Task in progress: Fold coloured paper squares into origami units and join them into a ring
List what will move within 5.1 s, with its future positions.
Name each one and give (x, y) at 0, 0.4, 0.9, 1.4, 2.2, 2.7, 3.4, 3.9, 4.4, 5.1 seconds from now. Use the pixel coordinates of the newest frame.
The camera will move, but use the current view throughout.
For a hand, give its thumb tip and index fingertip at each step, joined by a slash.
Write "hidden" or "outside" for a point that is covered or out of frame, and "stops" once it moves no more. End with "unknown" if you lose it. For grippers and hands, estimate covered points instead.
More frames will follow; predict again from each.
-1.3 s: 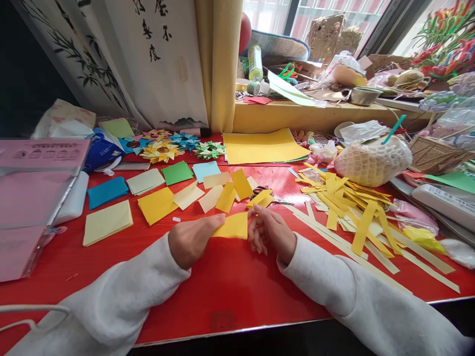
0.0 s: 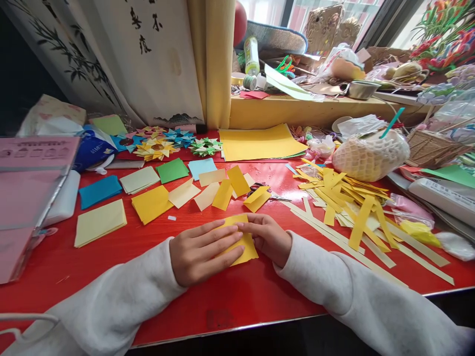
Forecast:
yellow paper square: (240, 239) (235, 227) (233, 225) (229, 225) (227, 229) (226, 232) (224, 235) (223, 242) (220, 245) (219, 247)
left hand: (229, 254)/(242, 250) (224, 242)/(242, 236) (222, 225)/(224, 205) (218, 218)/(222, 210) (215, 223)/(227, 221) (226, 229)/(230, 211) (228, 224)/(226, 219) (228, 227)/(231, 214) (226, 227)/(231, 215) (224, 225)/(231, 215)
right hand: (239, 223)/(231, 221) (244, 215)/(235, 210) (242, 216)/(233, 209) (238, 223)/(230, 217) (240, 219)/(232, 217) (238, 226)/(235, 221) (237, 226)/(238, 231) (238, 226)/(237, 239) (234, 233)/(234, 244) (233, 235)/(235, 246)

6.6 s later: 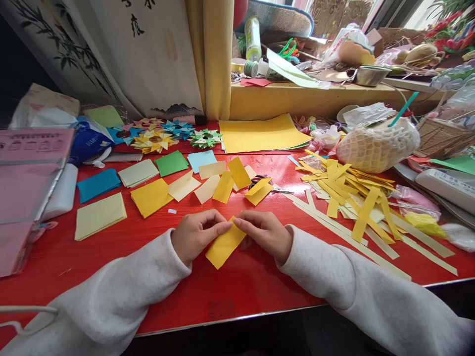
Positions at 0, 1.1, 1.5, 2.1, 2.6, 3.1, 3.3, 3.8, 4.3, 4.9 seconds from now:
yellow paper square: (225, 243) (245, 215) (239, 227) (236, 219) (237, 219) (236, 230) (236, 234) (236, 232) (234, 225) (236, 232)
left hand: (232, 224)/(227, 232) (220, 216)/(218, 219) (236, 241)/(240, 218) (233, 227)/(236, 210) (229, 221)/(237, 208) (212, 205)/(218, 188) (212, 206)/(216, 185) (220, 216)/(224, 210) (219, 216)/(219, 210) (224, 230)/(234, 227)
right hand: (234, 222)/(238, 234) (255, 195)/(254, 207) (243, 203)/(245, 216) (235, 224)/(232, 217) (240, 216)/(232, 210) (239, 218)/(235, 228) (236, 222)/(235, 234) (236, 220)/(237, 232) (242, 211)/(232, 218) (240, 212)/(232, 218)

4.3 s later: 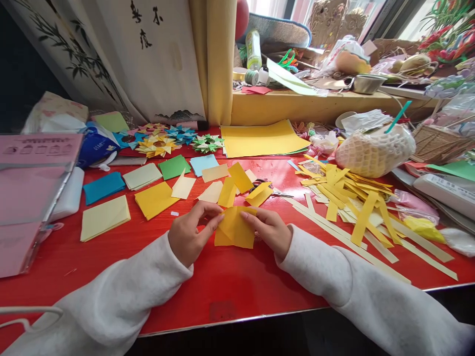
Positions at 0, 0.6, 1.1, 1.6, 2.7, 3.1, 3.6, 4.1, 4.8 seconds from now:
yellow paper square: (235, 227) (238, 234) (238, 236) (238, 235) (238, 243) (237, 241) (238, 239) (240, 225) (274, 185)
folded cream paper: (211, 193) (211, 193) (211, 193) (211, 193) (211, 193) (211, 193) (211, 193) (224, 211) (212, 207)
folded yellow paper: (227, 193) (227, 193) (227, 193) (227, 193) (227, 193) (227, 193) (227, 193) (236, 200) (225, 195)
left hand: (221, 219)/(221, 213) (226, 232)/(235, 229) (229, 233)/(238, 231) (232, 233)/(241, 229) (232, 224)/(230, 229) (232, 223)/(227, 230) (232, 227)/(227, 232) (223, 233)/(235, 225) (209, 213)/(213, 214)
right hand: (243, 214)/(234, 221) (241, 215)/(234, 221) (241, 215)/(238, 225) (243, 215)/(238, 224) (234, 238)/(229, 211) (233, 239)/(228, 213) (235, 234)/(230, 212) (240, 224)/(232, 223) (274, 182)/(268, 178)

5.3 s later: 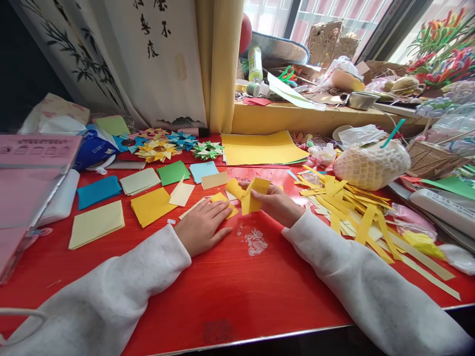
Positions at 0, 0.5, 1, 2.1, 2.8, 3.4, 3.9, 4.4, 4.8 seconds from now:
yellow paper square: (254, 196) (271, 188) (235, 232) (232, 251) (236, 236) (236, 240) stops
folded cream paper: (194, 208) (179, 213) (187, 214) stops
folded yellow paper: (223, 204) (212, 206) stops
left hand: (231, 229)/(236, 209) (219, 220)/(220, 213) (226, 222)/(222, 228) (232, 226)/(226, 234) (229, 225)/(227, 222) (230, 224)/(226, 231) (227, 222)/(223, 231) (229, 224)/(226, 229) (227, 223)/(224, 228)
right hand: (253, 190)/(243, 184) (264, 186)/(258, 187) (234, 224)/(226, 226) (227, 244)/(228, 248) (235, 226)/(229, 226) (233, 232)/(225, 229) (233, 230)/(225, 228) (233, 230)/(226, 227) (241, 221)/(231, 212)

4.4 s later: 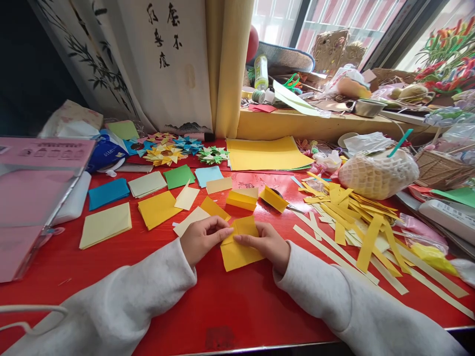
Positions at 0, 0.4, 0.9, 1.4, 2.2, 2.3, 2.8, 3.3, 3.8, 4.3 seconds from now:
yellow paper square: (241, 245) (239, 247) (236, 249) (235, 248) (237, 252) (238, 255) (226, 253) (238, 322) stops
folded yellow paper: (241, 200) (241, 200) (241, 200) (241, 200) (241, 200) (241, 200) (241, 200) (246, 192) (243, 196) (285, 153)
folded cream paper: (248, 192) (248, 192) (248, 192) (248, 192) (248, 192) (248, 192) (248, 192) (259, 204) (264, 180) (271, 147)
left hand: (233, 230)/(230, 234) (231, 229)/(228, 233) (229, 228)/(228, 233) (231, 230)/(229, 235) (231, 234)/(229, 237) (233, 233)/(229, 238) (224, 224)/(220, 232) (253, 288)/(240, 291) stops
right hand: (237, 237)/(230, 233) (244, 228)/(235, 218) (242, 236)/(230, 227) (239, 231)/(230, 226) (237, 234)/(230, 232) (236, 237)/(231, 236) (234, 238)/(239, 249) (260, 190)/(259, 193) (256, 193)/(258, 200) (302, 163)/(294, 168)

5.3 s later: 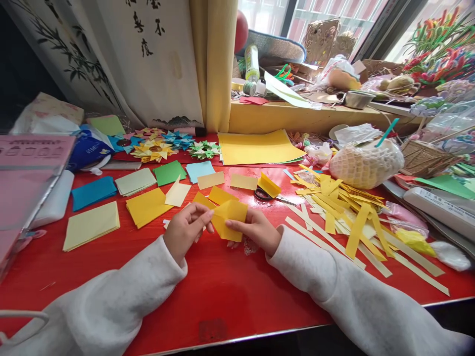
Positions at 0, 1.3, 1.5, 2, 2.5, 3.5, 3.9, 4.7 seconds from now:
yellow paper square: (225, 223) (238, 239) stops
folded yellow paper: (269, 185) (266, 182) (265, 174) (267, 172) (267, 172) (267, 172) hidden hidden
folded beige paper: (211, 180) (211, 180) (209, 180) (183, 191) stops
left hand: (213, 211)/(210, 215) (228, 232)/(223, 240) stops
right hand: (228, 222)/(224, 219) (225, 186)/(221, 171) (227, 184)/(222, 174) (225, 186)/(217, 176) (239, 169)/(233, 160) (235, 174)/(236, 171) (237, 167)/(240, 172) (241, 153)/(246, 169)

